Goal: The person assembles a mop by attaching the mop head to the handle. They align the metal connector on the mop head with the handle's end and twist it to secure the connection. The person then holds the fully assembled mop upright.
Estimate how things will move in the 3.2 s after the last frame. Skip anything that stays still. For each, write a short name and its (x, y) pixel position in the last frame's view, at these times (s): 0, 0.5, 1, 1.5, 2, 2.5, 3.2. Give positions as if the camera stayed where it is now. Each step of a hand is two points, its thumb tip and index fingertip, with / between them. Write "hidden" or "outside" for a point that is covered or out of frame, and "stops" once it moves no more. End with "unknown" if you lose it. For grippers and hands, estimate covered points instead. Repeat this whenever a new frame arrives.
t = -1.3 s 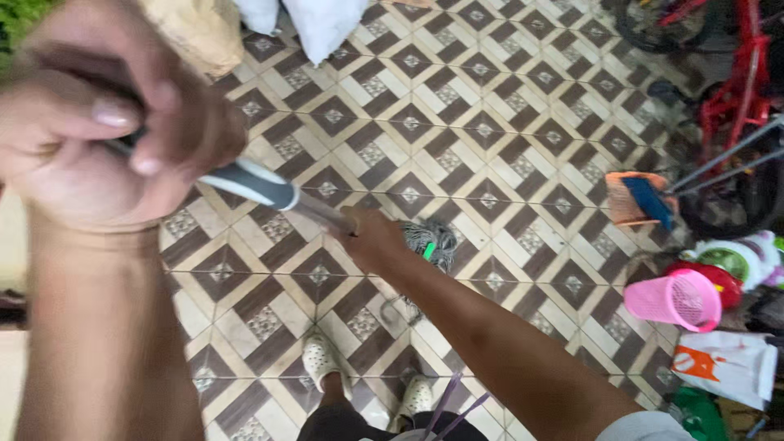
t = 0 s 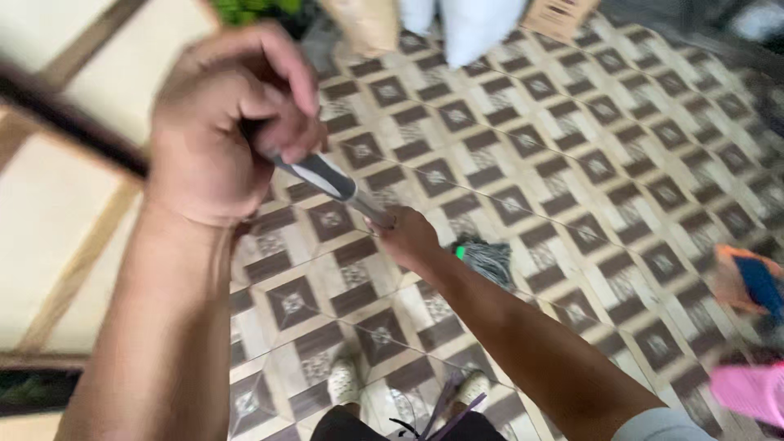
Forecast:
string mop with metal handle: (377, 216) (224, 293) (380, 271) (221, 416) outside outside outside
left hand: (261, 99)/(296, 105) outside (315, 339)/(320, 337) outside unknown
right hand: (370, 222)/(379, 225) (258, 280)/(253, 268) (395, 253)/(394, 250) (244, 352)/(242, 345) outside (230, 388)/(237, 377) outside

